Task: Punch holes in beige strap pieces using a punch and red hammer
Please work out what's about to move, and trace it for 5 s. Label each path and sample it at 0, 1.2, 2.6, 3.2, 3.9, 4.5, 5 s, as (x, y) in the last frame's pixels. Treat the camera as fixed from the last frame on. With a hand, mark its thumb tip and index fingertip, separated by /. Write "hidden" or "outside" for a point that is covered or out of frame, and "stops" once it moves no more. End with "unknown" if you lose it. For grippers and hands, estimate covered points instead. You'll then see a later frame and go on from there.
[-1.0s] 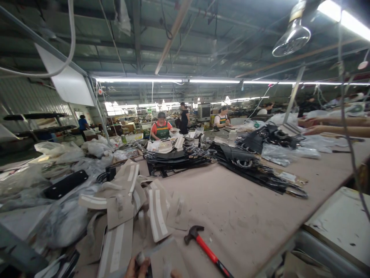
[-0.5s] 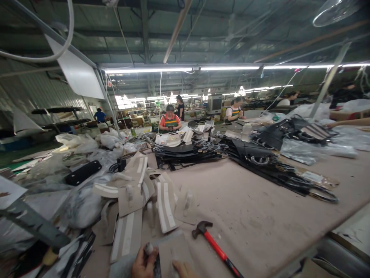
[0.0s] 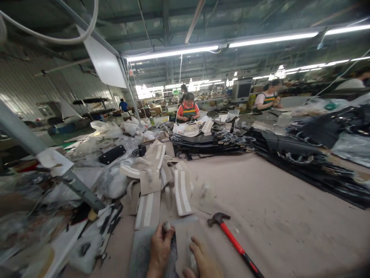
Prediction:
red and black claw hammer: (235, 242) (235, 242) (222, 226) (220, 238) (243, 252) stops
metal hole punch: (166, 228) (182, 221) (187, 225) (187, 228) (183, 224) (175, 216) (185, 221)
beige strap piece with handle: (192, 249) (197, 267) (197, 275) (197, 275) (199, 275) stops
left hand: (173, 226)/(171, 226) (189, 222)/(186, 219) (191, 229)/(192, 226) (192, 230)/(192, 225) (191, 226)/(189, 223) (184, 215)/(181, 213) (192, 223)/(190, 221)
right hand: (189, 271)/(187, 245) (189, 268)/(189, 243) (217, 230)/(222, 239) (217, 240)/(223, 247) (198, 277)/(192, 277) (196, 249)/(198, 244) (192, 253)/(194, 242)

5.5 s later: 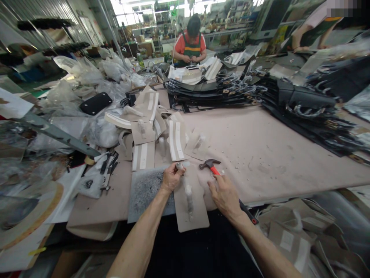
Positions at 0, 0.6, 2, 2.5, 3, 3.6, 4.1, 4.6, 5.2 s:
red and black claw hammer: (224, 187) (220, 179) hidden hidden hidden (227, 190) stops
metal hole punch: (178, 168) (181, 171) (183, 172) (178, 169) (173, 166) (171, 167) (162, 167) (178, 166) (180, 166)
beige strap piece with handle: (198, 144) (198, 144) (198, 144) hidden hidden (198, 146) (193, 185) (189, 197) (191, 198)
left hand: (185, 170)/(183, 167) (186, 173)/(187, 172) (190, 177)/(189, 170) unknown
right hand: (210, 183)/(212, 178) (214, 176)/(215, 183) unknown

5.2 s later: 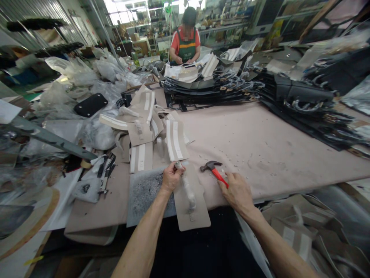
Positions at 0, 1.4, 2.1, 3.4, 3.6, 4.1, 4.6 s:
red and black claw hammer: (228, 187) (212, 180) (227, 184) (227, 184) (226, 183) (226, 185) (218, 174)
right hand: (220, 180)/(225, 175) (205, 181)/(208, 184) (176, 188)/(179, 184) (193, 185)/(193, 177) (214, 180)/(217, 176) (222, 183)/(224, 184) (210, 176)/(213, 181)

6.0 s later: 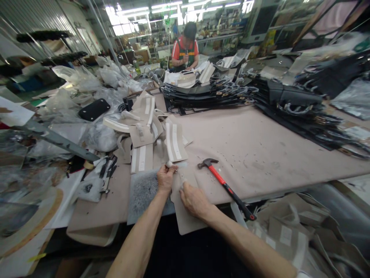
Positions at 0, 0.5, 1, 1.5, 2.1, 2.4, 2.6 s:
metal hole punch: (169, 165) (167, 167) (169, 168) (171, 169) (171, 168) (170, 167) (154, 172)
beige strap piece with handle: (186, 201) (191, 163) (192, 175) (96, 231) hidden hidden hidden
beige strap piece with handle: (174, 141) (174, 141) (174, 141) (174, 141) (171, 138) (174, 138) (184, 175)
right hand: (181, 191)/(182, 191) (203, 156)/(199, 155) (160, 171)/(159, 167) (116, 209)/(114, 199) (168, 154)/(171, 148) (184, 148)/(181, 145) (195, 174)/(190, 170)

